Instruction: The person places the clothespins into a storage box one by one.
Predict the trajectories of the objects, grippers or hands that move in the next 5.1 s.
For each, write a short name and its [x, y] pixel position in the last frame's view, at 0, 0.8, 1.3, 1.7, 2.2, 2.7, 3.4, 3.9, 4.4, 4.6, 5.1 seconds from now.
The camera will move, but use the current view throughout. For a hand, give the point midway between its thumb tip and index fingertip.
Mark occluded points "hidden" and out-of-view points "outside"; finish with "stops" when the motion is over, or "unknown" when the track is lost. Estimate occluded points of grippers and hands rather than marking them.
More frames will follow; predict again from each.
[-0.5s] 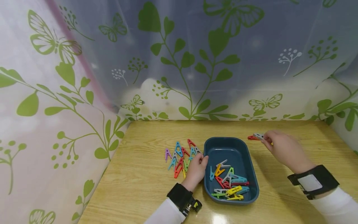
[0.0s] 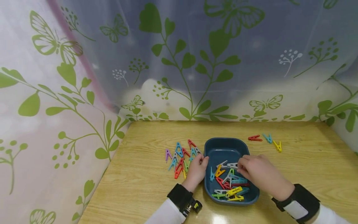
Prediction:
grey clothespin: [233, 166] [229, 178] stops
yellow clothespin: [278, 146] [278, 146] [278, 146] hidden hidden hidden [278, 150] [269, 147] [260, 143] [248, 150] [232, 171]
right hand: [236, 169] [232, 181] [233, 175] [245, 150] [265, 138] [271, 143] [272, 145] [271, 144] [258, 146] [248, 152] [232, 171]

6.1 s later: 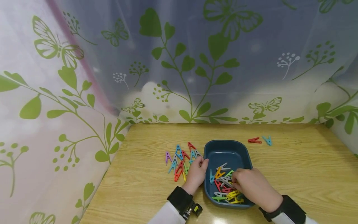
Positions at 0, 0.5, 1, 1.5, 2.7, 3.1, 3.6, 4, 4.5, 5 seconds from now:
red clothespin: [255, 141] [255, 141] [255, 141] [255, 141] [255, 142] [252, 132] [235, 150] [231, 163] [229, 170] [229, 174]
right hand: [230, 182] [236, 162] [255, 141] [257, 142] [258, 143] [255, 137] [240, 154] [236, 165] [234, 172] [233, 174]

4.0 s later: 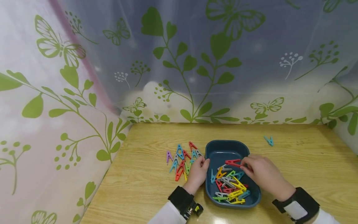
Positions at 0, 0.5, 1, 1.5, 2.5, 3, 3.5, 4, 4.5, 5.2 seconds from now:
red clothespin: [233, 163] [230, 170] [230, 174] stops
light blue clothespin: [269, 141] [269, 141] [269, 141] [269, 141] [269, 141] [269, 141] hidden hidden hidden [257, 133]
right hand: [238, 166] [235, 172] [234, 174] [234, 175] [234, 171] [243, 146] [253, 132] [257, 134] [261, 138] [253, 135]

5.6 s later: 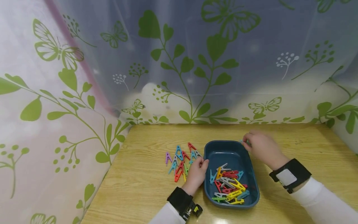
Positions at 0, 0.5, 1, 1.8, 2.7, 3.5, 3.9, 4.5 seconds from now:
light blue clothespin: [242, 141] [231, 162] [232, 171] [235, 173] [240, 176] stops
right hand: [241, 142] [230, 162] [232, 171] [231, 173] [240, 145] [242, 148] stops

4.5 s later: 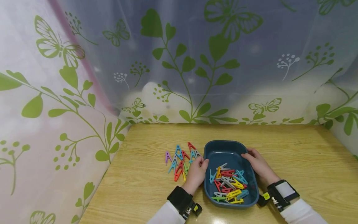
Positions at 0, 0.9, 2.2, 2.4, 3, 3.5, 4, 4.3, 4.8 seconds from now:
red clothespin: hidden hidden [201, 182] [201, 181] [201, 179] [201, 182] [194, 166] [204, 167] [217, 176]
left hand: [204, 160] [205, 159] [198, 164] [200, 173] [199, 179] [197, 178] [190, 166] [198, 165] [212, 174]

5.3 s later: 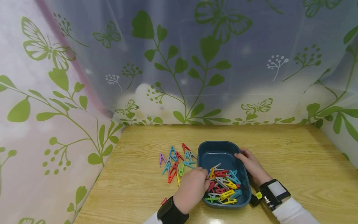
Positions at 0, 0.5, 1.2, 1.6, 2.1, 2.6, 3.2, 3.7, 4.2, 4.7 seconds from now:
left hand: [207, 178] [197, 167] [189, 176] [190, 180] [188, 179] [188, 175] [187, 169] [195, 165] [209, 178] [213, 186]

